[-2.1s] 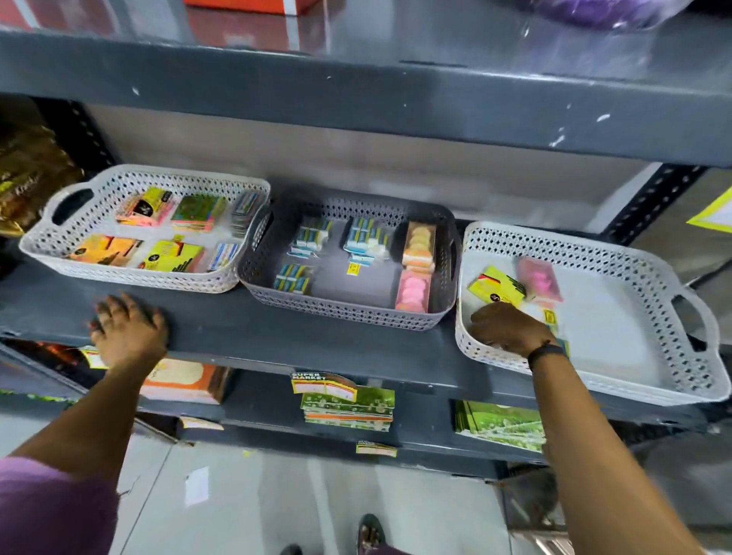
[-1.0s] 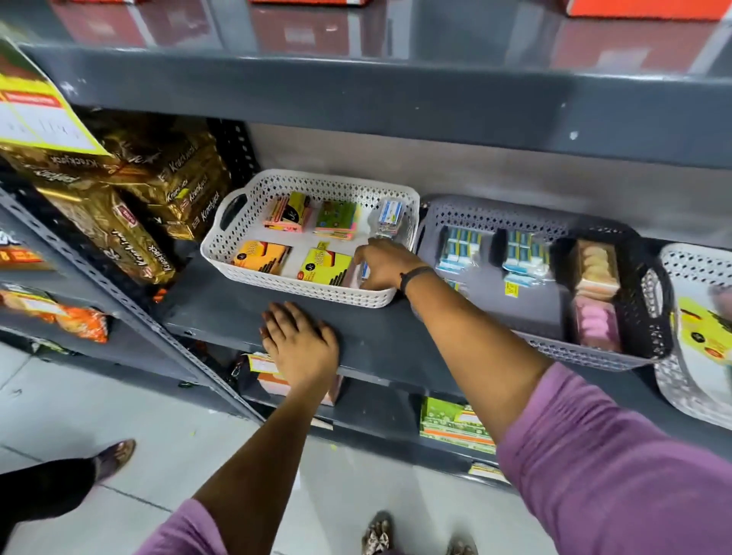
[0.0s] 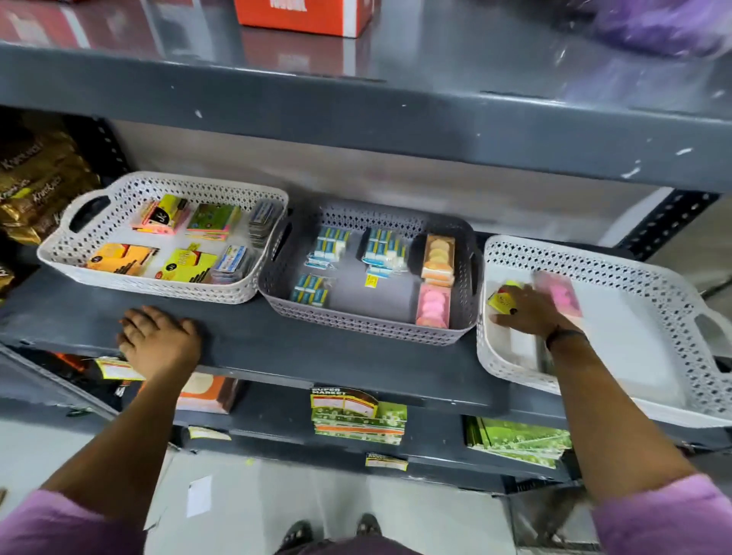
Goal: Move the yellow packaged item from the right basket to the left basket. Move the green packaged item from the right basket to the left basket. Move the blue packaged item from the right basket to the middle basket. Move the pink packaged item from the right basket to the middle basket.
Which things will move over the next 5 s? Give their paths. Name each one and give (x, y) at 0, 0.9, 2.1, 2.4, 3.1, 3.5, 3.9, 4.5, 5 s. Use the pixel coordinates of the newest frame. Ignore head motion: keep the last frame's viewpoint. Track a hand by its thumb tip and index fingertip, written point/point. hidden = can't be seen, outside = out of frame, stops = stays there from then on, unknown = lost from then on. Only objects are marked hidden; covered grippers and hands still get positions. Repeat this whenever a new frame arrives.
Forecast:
yellow sticky note pack: (504, 299) (252, 213) (185, 266) stops
blue striped packet: (560, 355) (560, 355) (560, 355) (560, 354) (425, 270) (373, 303) (378, 303) (378, 303) hidden
blue striped packet: hidden hidden hidden hidden (564, 355) (564, 355) (550, 361) (410, 286) (386, 294)
left hand: (181, 322)/(142, 313) (181, 320)/(141, 307) (351, 379)/(341, 351) (369, 378)/(358, 353) (367, 385)/(359, 353) (372, 393)/(361, 353) (374, 385)/(360, 352) (375, 385)/(360, 353) (373, 391)/(361, 353)
right hand: (492, 321)/(502, 293) (235, 230)/(241, 201) (474, 298)/(474, 284) (553, 345)/(566, 339) (404, 279)/(425, 260) (360, 276)/(386, 274) (531, 342)/(570, 335) (383, 265)/(407, 266) (436, 241)/(449, 246)

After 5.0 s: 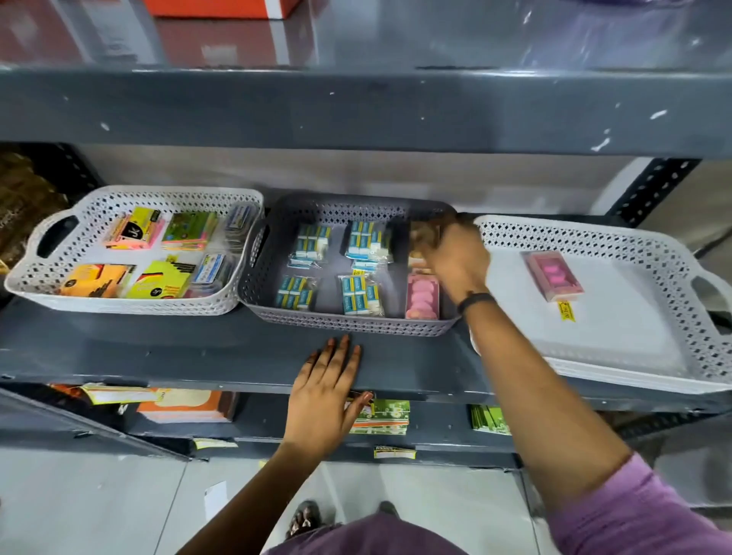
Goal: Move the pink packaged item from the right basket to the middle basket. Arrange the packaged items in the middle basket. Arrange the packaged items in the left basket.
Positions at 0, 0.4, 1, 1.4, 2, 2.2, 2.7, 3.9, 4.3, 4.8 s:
small clear box with blue label: (208, 270) (208, 270) (208, 270) (208, 270) (208, 270) (208, 270) (208, 270) (143, 255) (120, 247) (43, 233)
blue striped packet: (360, 294) (360, 294) (360, 294) (360, 294) (360, 294) (360, 294) (360, 294) (317, 288) stops
clear box of pink items: (552, 275) (543, 269) (416, 280) (425, 293) stops
left hand: (366, 391)/(352, 351) (367, 384)/(351, 352) (366, 383)/(354, 351) (353, 276)/(370, 274) (416, 240)/(428, 276) (354, 222)/(352, 240) (345, 233)/(343, 262) (164, 212)/(150, 251) (186, 221)/(200, 259) (105, 200)/(130, 226)
right hand: (416, 230)/(431, 233) (540, 286)/(563, 275) (399, 279)/(427, 263) (425, 246)/(430, 260) (446, 230)/(423, 257) (439, 223)/(426, 231) (373, 239)/(375, 262) (198, 220)/(179, 231) (209, 220)/(187, 234) (184, 202)/(195, 211)

